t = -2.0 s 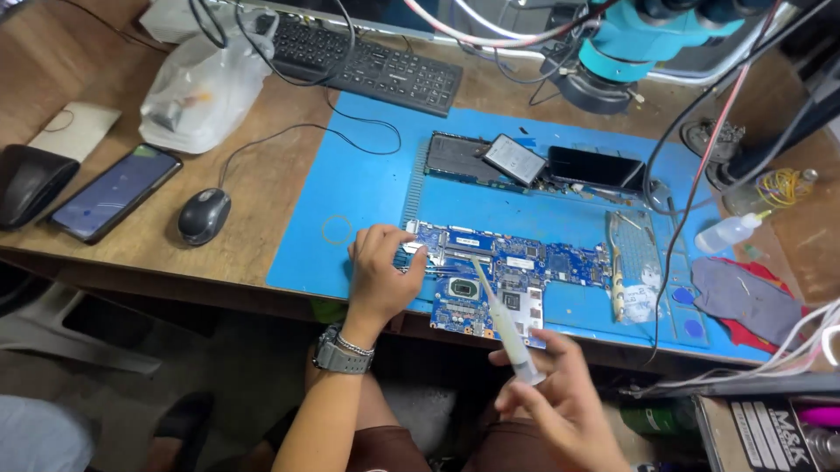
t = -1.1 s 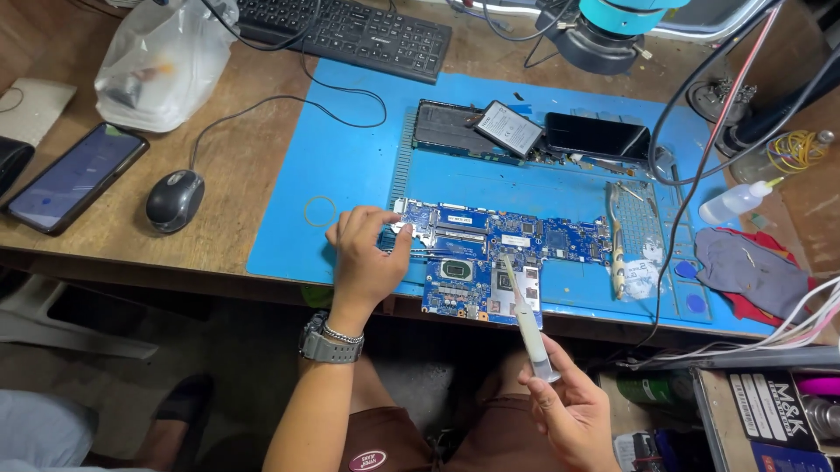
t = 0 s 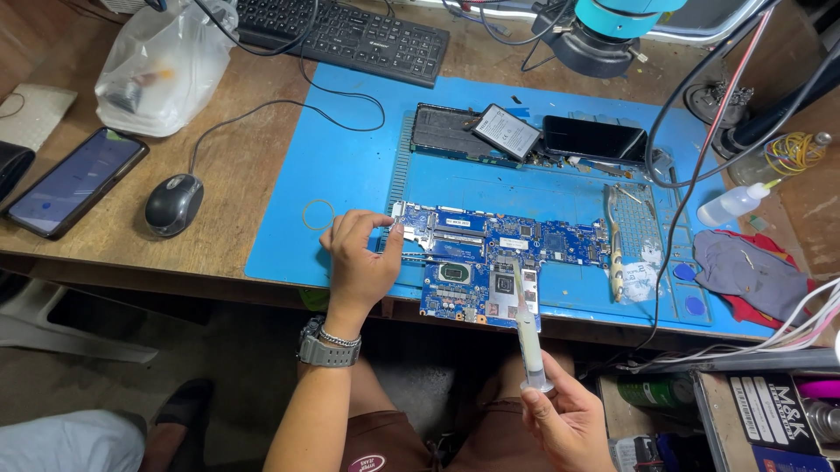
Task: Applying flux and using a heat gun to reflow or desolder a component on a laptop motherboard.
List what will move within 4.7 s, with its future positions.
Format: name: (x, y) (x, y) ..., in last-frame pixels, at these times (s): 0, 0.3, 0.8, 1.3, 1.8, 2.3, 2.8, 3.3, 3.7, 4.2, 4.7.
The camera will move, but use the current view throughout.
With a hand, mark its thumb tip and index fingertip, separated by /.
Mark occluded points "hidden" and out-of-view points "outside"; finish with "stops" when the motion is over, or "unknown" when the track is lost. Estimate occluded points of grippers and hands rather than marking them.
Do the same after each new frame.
flux syringe: (530, 347) (527, 346) (511, 367) (504, 372) (504, 367) (509, 368) (512, 379) (501, 383) (491, 397) (491, 384) (491, 385)
translucent needle cap: (518, 282) (510, 281) (487, 298) (467, 301) (471, 299) (467, 296) (475, 304) (464, 311) (449, 326) stops
left hand: (400, 229)/(394, 229) (400, 229)/(394, 228) (495, 347)/(500, 333) (478, 341)/(496, 332) (486, 344)/(499, 322) (494, 344)/(501, 334) (498, 352)/(510, 338) (473, 332)/(486, 329) (457, 342)/(473, 349) (461, 336)/(474, 332) (465, 336)/(474, 341)
right hand: (528, 391)/(537, 346) (528, 393)/(530, 348) (517, 415)/(520, 365) (524, 419)/(516, 376) (528, 411)/(513, 375) (555, 442)/(532, 377) (544, 445)/(530, 405) (526, 440)/(521, 416) (531, 422)/(487, 393) (516, 425)/(511, 381) (514, 423)/(514, 381)

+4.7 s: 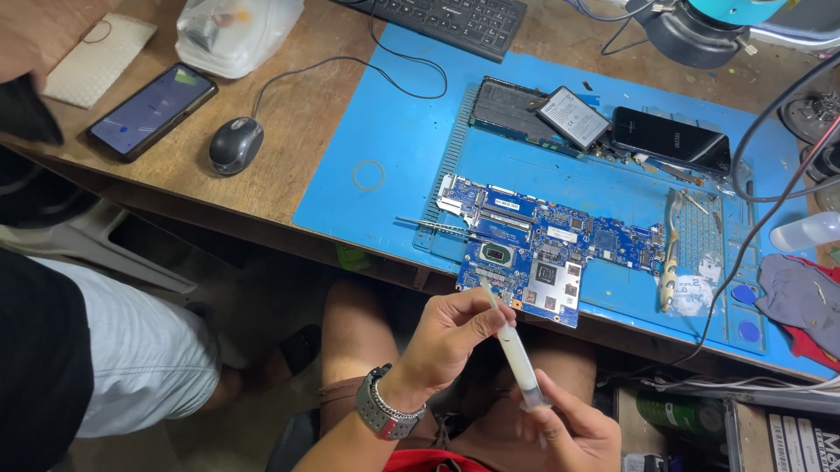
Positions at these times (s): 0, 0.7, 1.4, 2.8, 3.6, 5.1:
flux syringe: (520, 367) (522, 376) (549, 362) (547, 355) (539, 338) (540, 332)
translucent needle cap: (491, 295) (490, 301) (418, 215) (401, 167) stops
left hand: (504, 314)/(512, 321) (501, 321)/(518, 328) (433, 231)/(445, 228) (412, 180)/(420, 186) stops
right hand: (535, 410)/(542, 370) (549, 410)/(514, 372) (560, 439)/(559, 396) (582, 387)/(545, 396) (581, 432)/(555, 366) (588, 429)/(549, 363)

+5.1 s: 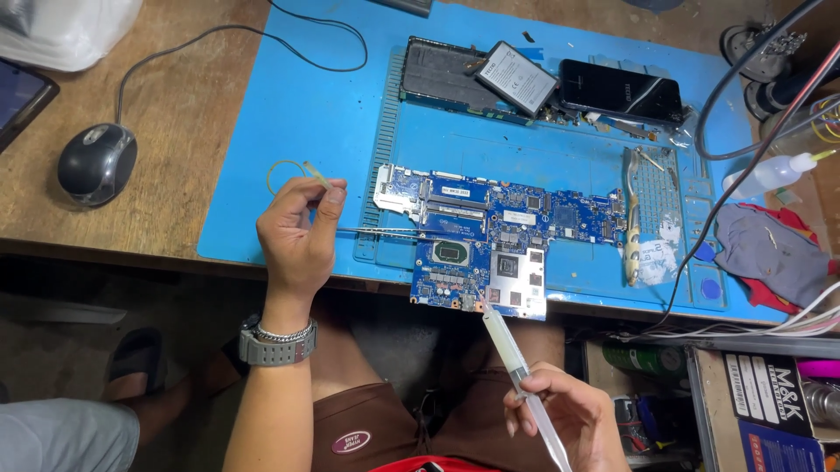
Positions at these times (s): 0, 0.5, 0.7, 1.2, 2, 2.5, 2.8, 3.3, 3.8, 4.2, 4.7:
right hand: outside/(522, 381) outside/(521, 378) (549, 471)/(521, 378) outside/(516, 384) outside/(524, 386) outside/(523, 384) (552, 468)/(519, 378) (546, 459)/(516, 371) stops

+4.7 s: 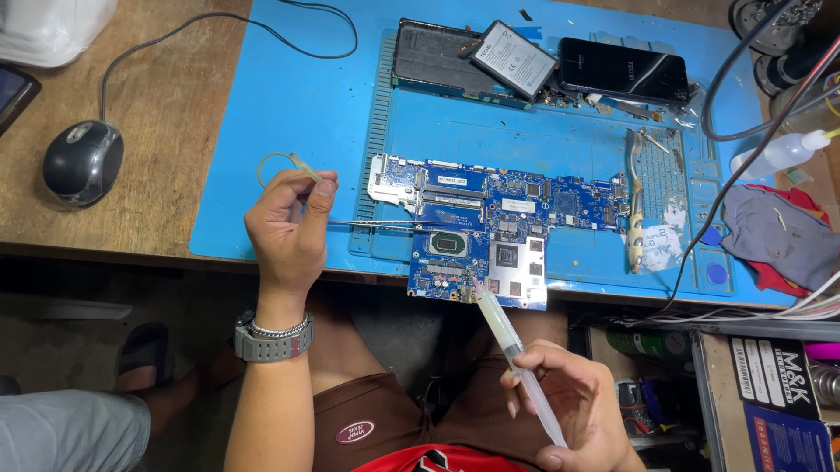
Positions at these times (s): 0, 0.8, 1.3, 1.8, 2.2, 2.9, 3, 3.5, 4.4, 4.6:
flux syringe: (503, 333) (504, 333) (505, 331) (502, 331) (502, 330) (506, 333) (505, 334) (504, 331) (536, 367) (506, 386)
translucent needle cap: (303, 165) (303, 166) (304, 166) (306, 166) (302, 165) (304, 167) (304, 168) (305, 167) (342, 216) (439, 278)
left hand: (328, 183)/(333, 189) (327, 183)/(334, 190) (328, 182)/(335, 188) (329, 182)/(336, 186) (328, 182)/(335, 187) (327, 183)/(336, 188) (328, 182)/(335, 189) (328, 183)/(335, 189) (361, 225)/(373, 218) (442, 287)/(466, 295)
right hand: (549, 454)/(515, 362) (550, 453)/(514, 361) (551, 450)/(514, 358) (569, 468)/(510, 360) (552, 447)/(512, 355) (556, 453)/(515, 358) (550, 451)/(515, 358) (554, 451)/(515, 358) outside/(537, 419) (527, 466)/(510, 449)

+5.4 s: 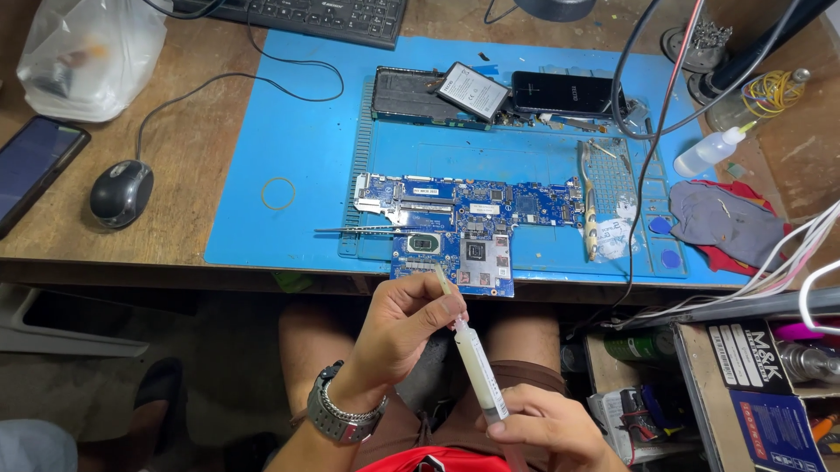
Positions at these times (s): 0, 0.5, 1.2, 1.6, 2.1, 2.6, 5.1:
flux syringe: (480, 375) (480, 369) (672, 451) outside outside hidden hidden
translucent needle cap: (445, 285) (448, 284) (626, 389) hidden hidden hidden hidden
metal tweezers: (360, 231) (360, 231) (360, 231) (347, 228) (334, 225) (321, 222) (360, 208)
left hand: (457, 301)/(454, 320) (459, 305)/(469, 321) (340, 243)/(341, 224) unknown
right hand: (509, 469)/(489, 429) outside/(480, 423) outside outside outside outside unknown

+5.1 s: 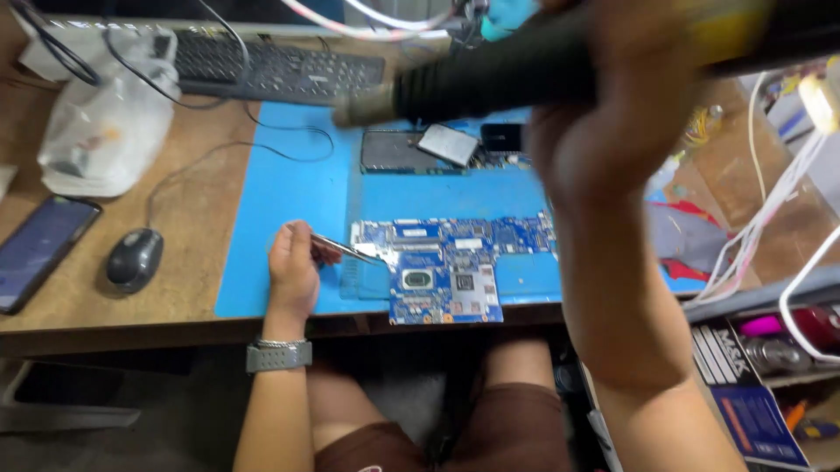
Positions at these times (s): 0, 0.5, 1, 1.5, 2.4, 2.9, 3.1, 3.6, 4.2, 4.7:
metal tweezers: (346, 249) (349, 256) (358, 258) (365, 267) (383, 268) (374, 283) (367, 284) (375, 291) stops
black hot air gun: hidden (540, 164) (517, 169) (523, 160) (545, 182) (533, 189) (530, 187) (525, 186) (526, 190) (528, 194)
left hand: (302, 222)/(315, 233) (310, 224)/(324, 237) (332, 231)/(340, 248) (352, 259)/(348, 259) (408, 272)/(403, 267) (406, 288)/(406, 280) (403, 288)/(399, 281) (408, 294)/(402, 285) stops

